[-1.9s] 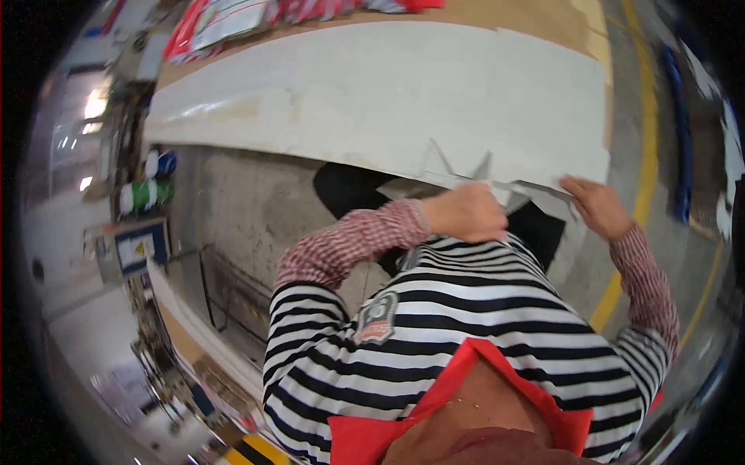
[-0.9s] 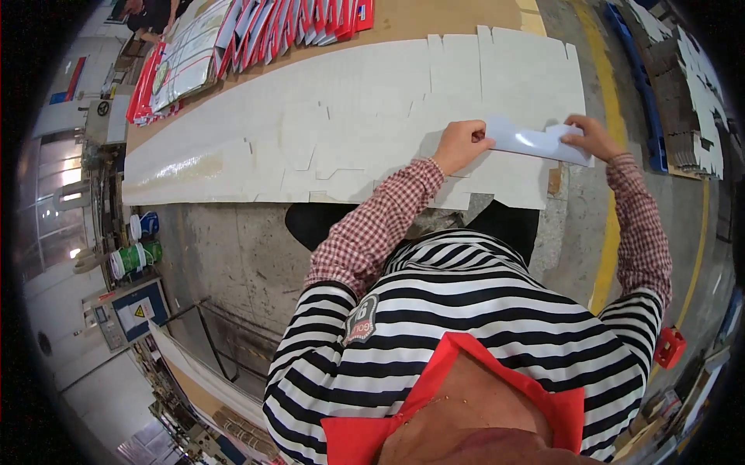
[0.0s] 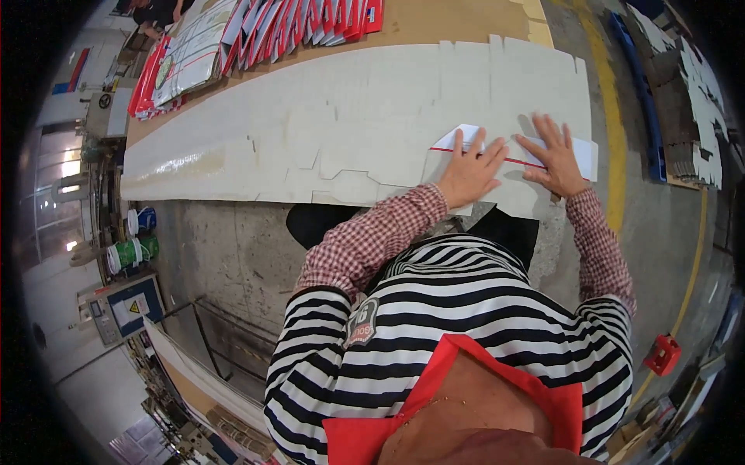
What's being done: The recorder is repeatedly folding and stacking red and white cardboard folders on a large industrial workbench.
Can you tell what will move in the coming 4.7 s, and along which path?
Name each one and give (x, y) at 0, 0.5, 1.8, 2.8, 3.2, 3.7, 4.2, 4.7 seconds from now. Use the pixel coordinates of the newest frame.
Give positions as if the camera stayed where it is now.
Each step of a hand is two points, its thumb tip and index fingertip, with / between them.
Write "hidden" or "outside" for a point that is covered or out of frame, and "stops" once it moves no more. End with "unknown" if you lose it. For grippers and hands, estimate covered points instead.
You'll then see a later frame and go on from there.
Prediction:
red and white cardboard folder: (495, 137) (491, 110) (427, 92) (424, 93) (427, 84) (430, 89) (433, 80) (444, 15)
left hand: (495, 178)/(502, 150) (503, 192)/(511, 136) (361, 157)/(364, 137) (370, 133)/(352, 113) (394, 144)/(375, 97) (399, 143)/(389, 107) (390, 122)/(393, 100) (390, 102)/(369, 75)
right hand: (521, 177)/(518, 139) (524, 121)/(537, 95) (388, 148)/(375, 123) (390, 156)/(377, 128) (419, 142)/(405, 99) (409, 148)/(408, 110) (503, 110)/(513, 95) (461, 71)/(479, 47)

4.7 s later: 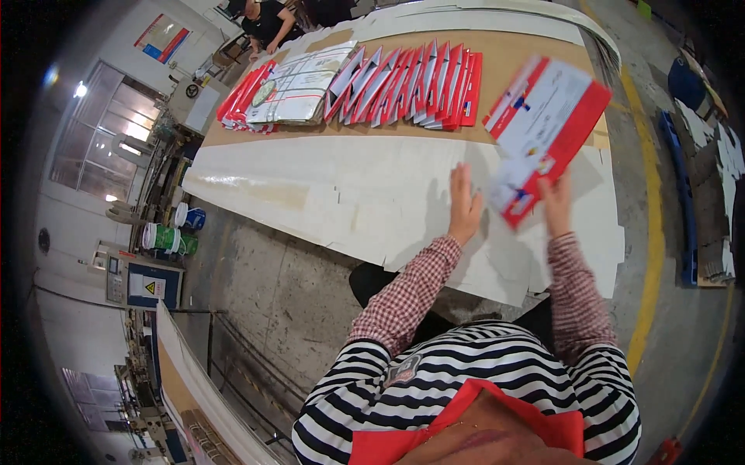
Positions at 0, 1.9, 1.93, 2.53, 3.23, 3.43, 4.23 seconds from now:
red and white cardboard folder: (544, 128) (479, 90) stops
red and white cardboard folder: hidden (555, 228) (556, 226) (556, 232) (589, 240) (561, 179) (522, 165)
left hand: (479, 193)/(467, 164) (544, 265)/(543, 256) (545, 263)/(543, 254) (520, 272)/(525, 250) (556, 307)/(575, 262) (540, 291)/(551, 240) (463, 212)/(460, 203)
right hand: (542, 177)/(559, 156) (608, 273)/(613, 273) (607, 271)/(612, 268) (572, 281)/(573, 252) (627, 277)/(628, 265) (555, 238)/(574, 211) (536, 239)/(547, 204)

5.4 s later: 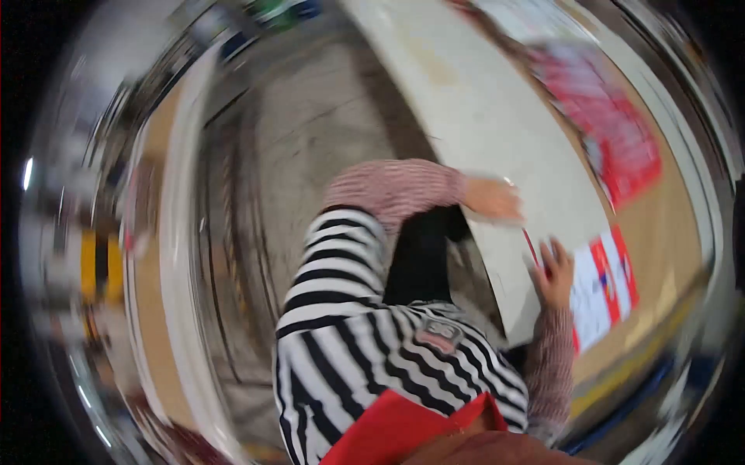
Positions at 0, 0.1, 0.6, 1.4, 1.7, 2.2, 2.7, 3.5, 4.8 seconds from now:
red and white cardboard folder: (588, 285) (582, 289) (556, 223) (551, 208) (549, 198) (587, 261) (603, 290) (596, 295) (650, 219)
left hand: (496, 221)/(518, 219) (504, 227)/(526, 224) (542, 211)/(552, 211) (565, 208)/(575, 195) (553, 196)/(540, 158) (539, 197)/(536, 188) (541, 274)/(578, 248) (544, 270)/(568, 253) (555, 249)/(567, 217)

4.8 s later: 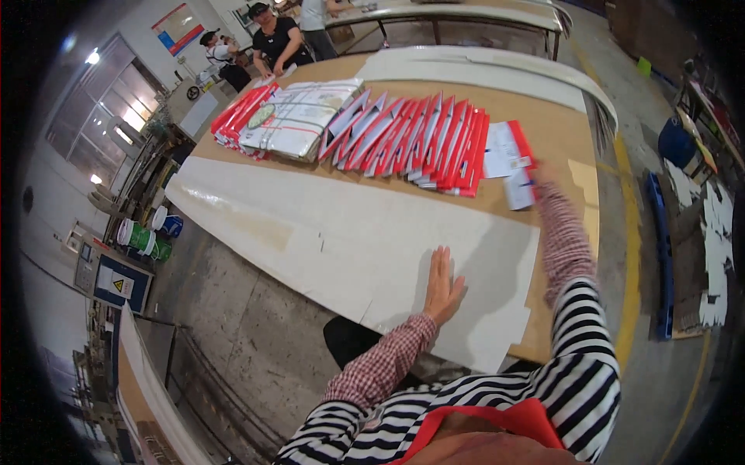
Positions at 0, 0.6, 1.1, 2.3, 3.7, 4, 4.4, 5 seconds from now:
red and white cardboard folder: (508, 157) (473, 156) stops
red and white cardboard folder: (448, 273) (443, 279) (482, 286) (531, 297) (530, 276) (535, 278) (525, 272) (521, 274)
left hand: (454, 277)/(438, 249) (468, 273)/(454, 246) (469, 276)/(480, 261) (494, 322)/(507, 306) (468, 339)/(475, 293) (466, 329)/(469, 308) (460, 281)/(456, 268) (410, 317)/(426, 295)
right hand: (517, 171)/(518, 159) (512, 363)/(494, 321) (562, 330)/(556, 320) (551, 339)/(551, 321) (522, 318)/(519, 283) (535, 317)/(534, 284) (517, 315)/(526, 288) (470, 311)/(465, 291)

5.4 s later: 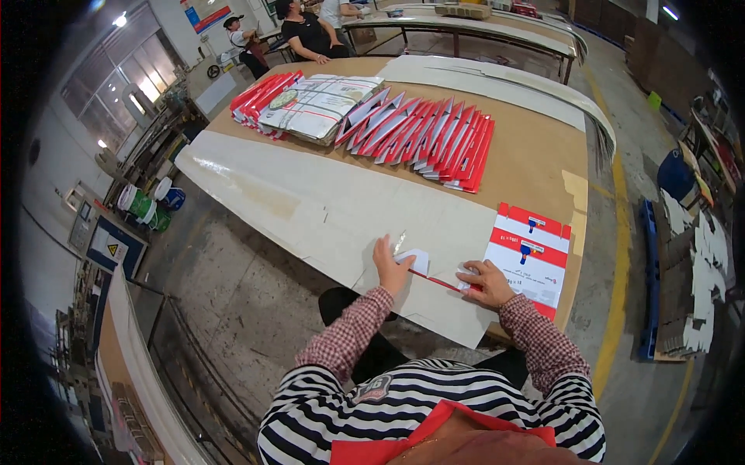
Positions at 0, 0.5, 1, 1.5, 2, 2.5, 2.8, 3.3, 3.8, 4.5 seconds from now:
red and white cardboard folder: (514, 265) (516, 264) (517, 268) (519, 264) (521, 268) (526, 263) (550, 247) (540, 225) (495, 165) (445, 138)
stack of folded red and white folders: (419, 137) (419, 137) (419, 137) (419, 137) (419, 137) (419, 137) (419, 137) (419, 137) (419, 137) (392, 128)
left hand: (410, 256)/(387, 234) (410, 257)/(396, 250) (474, 298)/(481, 252) (472, 293)/(476, 253) (476, 289)/(485, 263) (481, 271)/(487, 252) (508, 266)/(512, 244) (451, 242)/(440, 218) unknown
right hand: (464, 292)/(461, 276) (466, 292)/(463, 275) (491, 305)/(489, 275) (485, 307)/(490, 273) (479, 314)/(487, 284) (565, 306)/(571, 298) (530, 280)/(534, 270) (596, 234)/(596, 212) (502, 165)/(507, 160) (411, 138)/(426, 126)

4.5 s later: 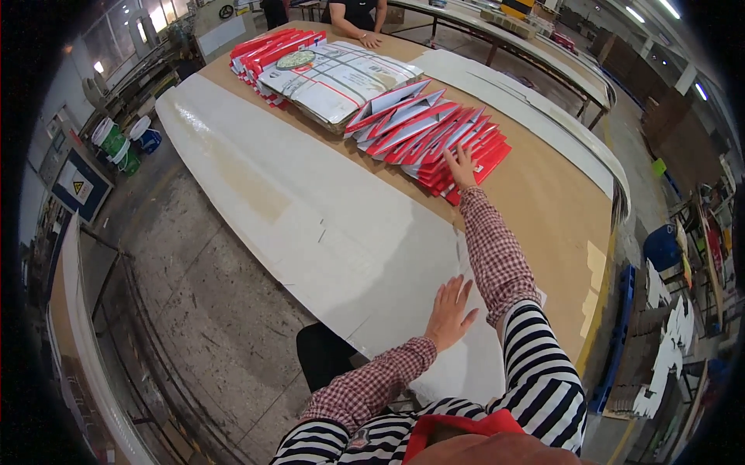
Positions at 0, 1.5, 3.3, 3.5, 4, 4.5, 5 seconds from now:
red and white cardboard folder: (483, 166) (505, 190) stops
red and white cardboard folder: (436, 314) (504, 341) (544, 355) (534, 311) (553, 322) (517, 314) (513, 317)
stack of folded red and white folders: (431, 137) (468, 161) stops
left hand: (476, 309)/(468, 282) (480, 382)/(507, 366) (499, 417)/(533, 380) (469, 382)/(493, 335) (464, 348)/(466, 335) (441, 318)/(438, 302) (399, 338)/(419, 321)
right hand: (446, 154)/(465, 145) (554, 414)/(553, 402) (560, 381)/(567, 377) (524, 358)/(543, 328) (541, 364)/(562, 342) (493, 357)/(503, 346) (464, 354)/(464, 330)

